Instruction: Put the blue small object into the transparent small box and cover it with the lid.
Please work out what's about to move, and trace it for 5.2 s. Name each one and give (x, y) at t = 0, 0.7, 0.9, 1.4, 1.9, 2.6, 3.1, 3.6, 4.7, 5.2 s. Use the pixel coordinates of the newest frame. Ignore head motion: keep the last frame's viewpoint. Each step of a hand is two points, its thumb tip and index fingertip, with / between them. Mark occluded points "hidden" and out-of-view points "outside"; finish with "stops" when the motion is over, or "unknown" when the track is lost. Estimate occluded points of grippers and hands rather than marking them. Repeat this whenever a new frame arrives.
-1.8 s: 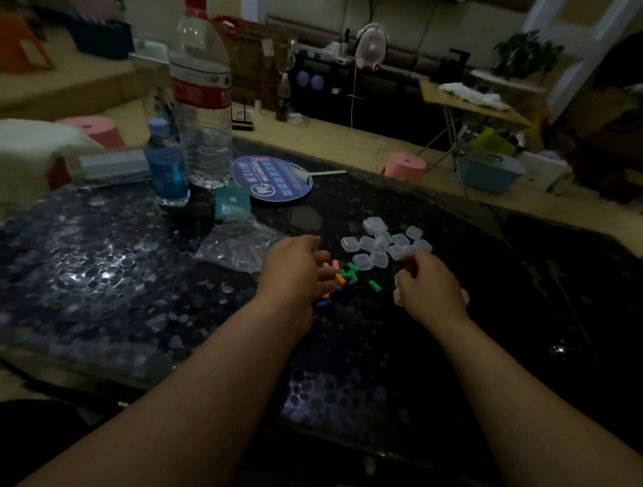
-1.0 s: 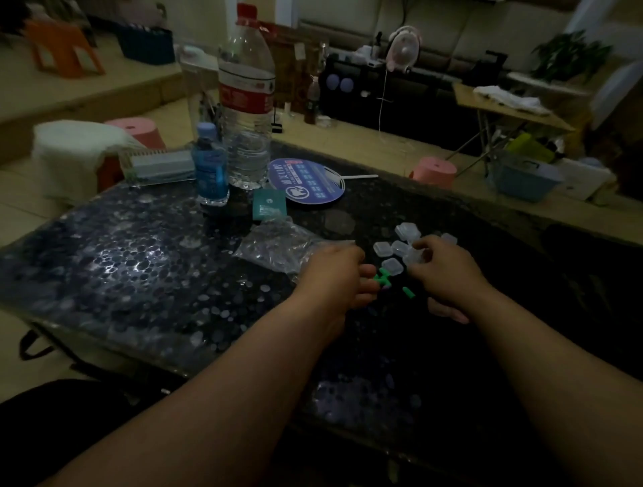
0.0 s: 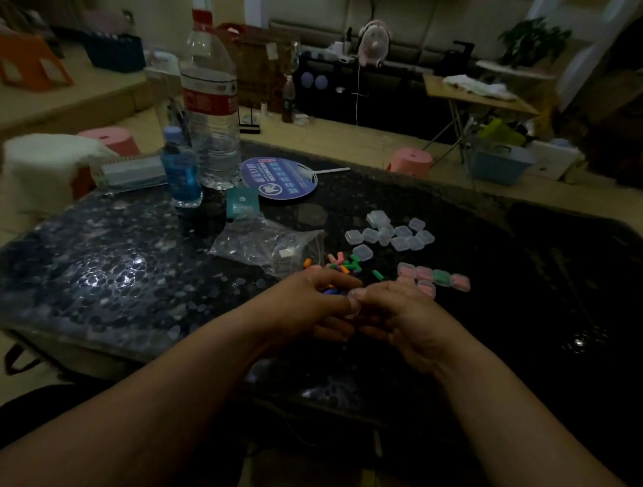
small transparent box: (353, 304) (352, 310) (352, 308) (355, 311) (351, 318) (319, 296) (326, 299) (337, 302) (315, 286) (329, 290)
green earplug: (378, 274) (378, 274) (378, 274) (378, 274) (378, 274) (379, 273) (374, 265) (335, 314) (317, 293) (330, 297)
green earplug: (355, 259) (355, 259) (355, 259) (355, 259) (355, 259) (355, 259) (355, 259) (355, 259) (355, 259) (381, 251)
left hand: (358, 307)/(364, 289) (355, 326)/(364, 308) (355, 324)/(364, 307) (349, 314)/(359, 300) (354, 342)/(370, 327) (318, 267)/(341, 281) (319, 266)/(344, 285) (337, 266)/(361, 283) (319, 258)/(334, 274) (324, 253)/(348, 280)
right hand: (354, 294)/(352, 295) (348, 308)/(360, 307) (349, 305)/(358, 303) (352, 305)/(358, 298) (360, 296)/(353, 299) (385, 274)/(388, 270) (380, 271)/(382, 269) (341, 316)/(345, 312) (366, 267)/(368, 279) (385, 256)/(389, 251)

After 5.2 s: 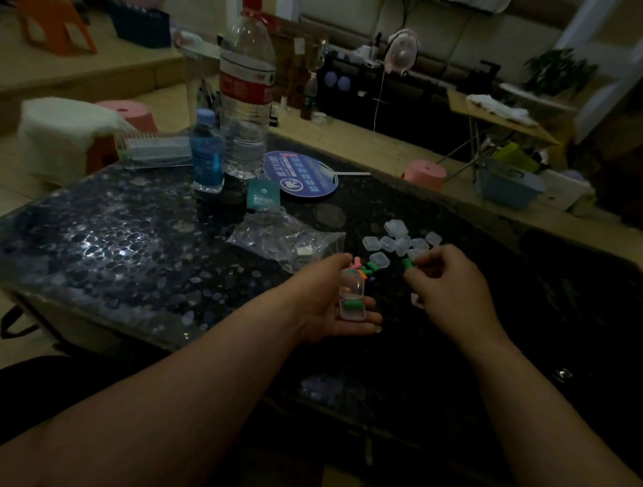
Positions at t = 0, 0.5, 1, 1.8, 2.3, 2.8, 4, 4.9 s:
small transparent box: (352, 297) (376, 311) (379, 309) (385, 314) (395, 317) (415, 318) (465, 313) hidden
green earplug: (352, 304) (373, 317) (373, 316) (382, 314) (391, 318) hidden (465, 311) hidden
green earplug: (408, 264) (376, 321) (375, 323) (379, 319) hidden hidden hidden hidden
left hand: (351, 259)/(371, 290) (377, 270)/(387, 293) (379, 269)/(388, 290) (379, 276)/(398, 300) (390, 314)/(404, 304) (404, 314)/(418, 317) (412, 298)/(421, 301) (340, 253)/(354, 255)
right hand: (410, 269)/(415, 266) (383, 325)/(384, 324) (383, 328)/(379, 319) (380, 334)/(386, 302) (381, 327)/(392, 292) (398, 319)/(416, 319) (465, 319)/(472, 319) (388, 266)/(378, 249)

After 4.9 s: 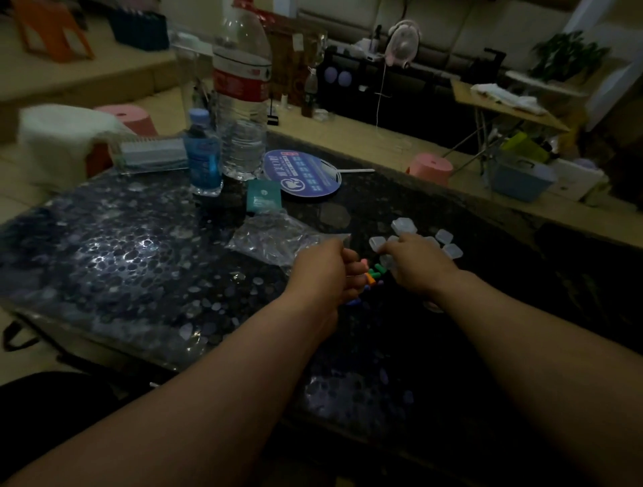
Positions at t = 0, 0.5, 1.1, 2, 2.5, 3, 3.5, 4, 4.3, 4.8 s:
small transparent box: (387, 261) (407, 285) (395, 333) (414, 354) (412, 353) (405, 358) (404, 354) (378, 350) (350, 329) (333, 319)
blue earplug: hidden hidden hidden hidden hidden hidden (369, 290) (369, 290) (369, 290) (381, 296)
left hand: (341, 256)/(356, 258) (386, 298)/(385, 277) (391, 328)/(392, 320) (401, 354)/(408, 338) (398, 355)/(403, 344) (376, 344)/(399, 340) (390, 366)/(396, 352) (378, 311)/(383, 354) (348, 287)/(361, 318) (326, 283)/(354, 308)
right hand: (393, 267)/(381, 249) (400, 269)/(399, 268) (382, 323)/(377, 326) (395, 338)/(406, 341) (391, 338)/(405, 338) (394, 345)/(401, 336) (409, 330)/(398, 336) (376, 322)/(366, 325) (386, 300)/(382, 294) (365, 291)/(366, 288)

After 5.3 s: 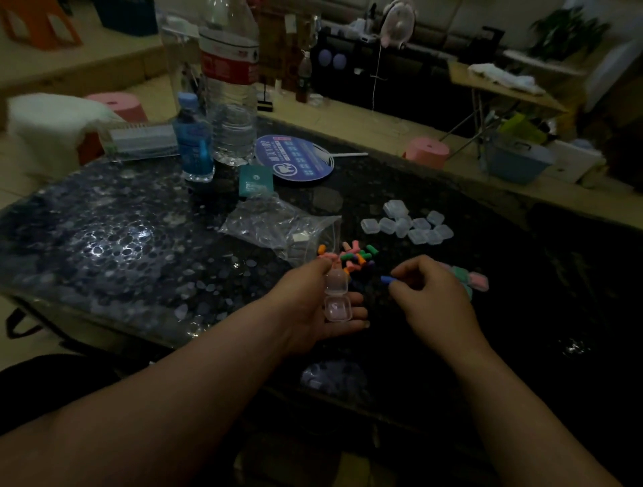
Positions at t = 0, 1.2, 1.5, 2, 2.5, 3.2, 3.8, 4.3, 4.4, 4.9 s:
small transparent box: (337, 295) (309, 283) (306, 281) (306, 280) (314, 284) (340, 294) (344, 290) (363, 299) (366, 302) (383, 307)
blue earplug: (386, 280) (309, 289) (306, 286) (305, 285) (315, 290) (338, 299) (346, 297) (362, 307) (366, 307) (385, 308)
blue earplug: (346, 282) (346, 282) (351, 283) (359, 285) (362, 286) (341, 310) (345, 306) (360, 313) (364, 312) (382, 313)
left hand: (333, 259)/(354, 283) (304, 247)/(323, 274) (299, 244)/(322, 270) (298, 243)/(316, 268) (311, 248)/(330, 276) (340, 254)/(360, 276) (346, 252)/(371, 278) (363, 248)/(384, 281) (367, 250)/(384, 278) (380, 307)/(397, 290)
right hand: (393, 283)/(394, 279) (366, 294)/(362, 286) (346, 289)/(336, 278) (355, 285)/(366, 289) (368, 290)/(372, 296) (353, 313)/(347, 309) (373, 289)/(369, 274) (359, 326)/(367, 273) (367, 321)/(370, 284) (374, 318)/(393, 302)

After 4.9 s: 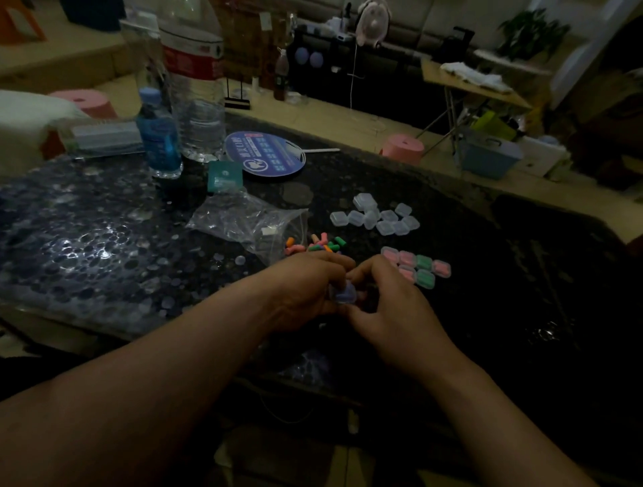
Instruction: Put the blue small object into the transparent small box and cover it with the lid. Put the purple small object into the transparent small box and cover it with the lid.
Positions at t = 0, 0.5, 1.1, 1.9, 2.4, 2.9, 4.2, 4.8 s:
small transparent box: (344, 292) (362, 296) (410, 298) (449, 286) hidden hidden (449, 286) (449, 286)
small transparent box: (339, 218) (339, 218) (339, 218) (339, 218) (339, 218) (339, 218) (345, 309) (363, 303)
blue earplug: (344, 292) hidden hidden (450, 284) hidden hidden (450, 285) (450, 285)
blue earplug: (344, 298) hidden hidden (449, 289) hidden hidden (450, 290) (450, 290)
left hand: (341, 293)/(359, 276) (366, 296)/(379, 289) (407, 295)/(422, 297) (389, 274)/(397, 277) (355, 226)/(376, 242) (295, 206)/(301, 202) (360, 315)/(353, 311) (380, 320)/(377, 305)
right hand: (334, 303)/(351, 287) (351, 312)/(365, 284) (401, 297)/(417, 303) (446, 286)/(460, 295) (436, 263)/(440, 261) (350, 222)/(338, 200) (355, 326)/(349, 300) (370, 299)/(372, 304)

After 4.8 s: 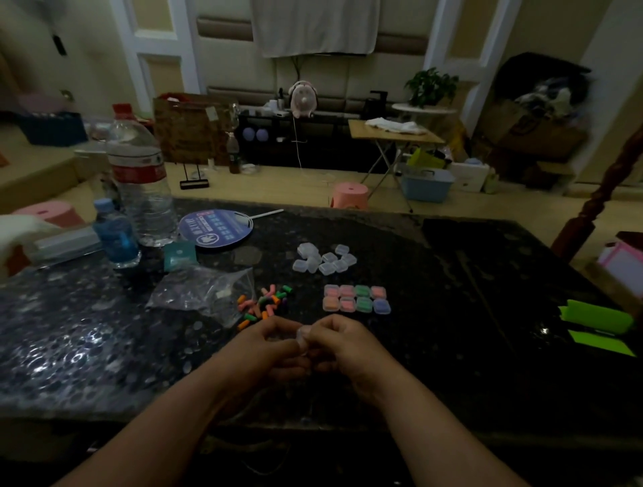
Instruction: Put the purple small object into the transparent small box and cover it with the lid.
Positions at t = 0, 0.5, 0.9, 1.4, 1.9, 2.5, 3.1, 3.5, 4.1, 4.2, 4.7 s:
small transparent box: (303, 337) (304, 347) (301, 349) (298, 353) (294, 355) (291, 342) (243, 339) (244, 320) (248, 322) (252, 322) (260, 329)
green earplug: (287, 289) (287, 289) (287, 289) (287, 289) (287, 289) (287, 289) (287, 289) (287, 289) (284, 283) (271, 297) (256, 334)
left hand: (308, 347)/(308, 336) (311, 359)/(311, 342) (306, 364)/(310, 348) (300, 368)/(303, 350) (295, 365)/(297, 353) (284, 357)/(286, 351) (242, 309)/(258, 327) (234, 299)/(252, 305) (236, 298)/(259, 308) (240, 292)/(266, 304) (251, 291)/(283, 305)
right hand: (298, 331)/(303, 336) (300, 340)/(306, 341) (296, 342)/(306, 341) (291, 347)/(305, 343) (287, 353)/(298, 345) (301, 338)/(301, 344) (291, 305)/(288, 310) (298, 285)/(298, 280) (291, 287)/(291, 285) (278, 302)/(275, 296) (261, 335)/(262, 332)

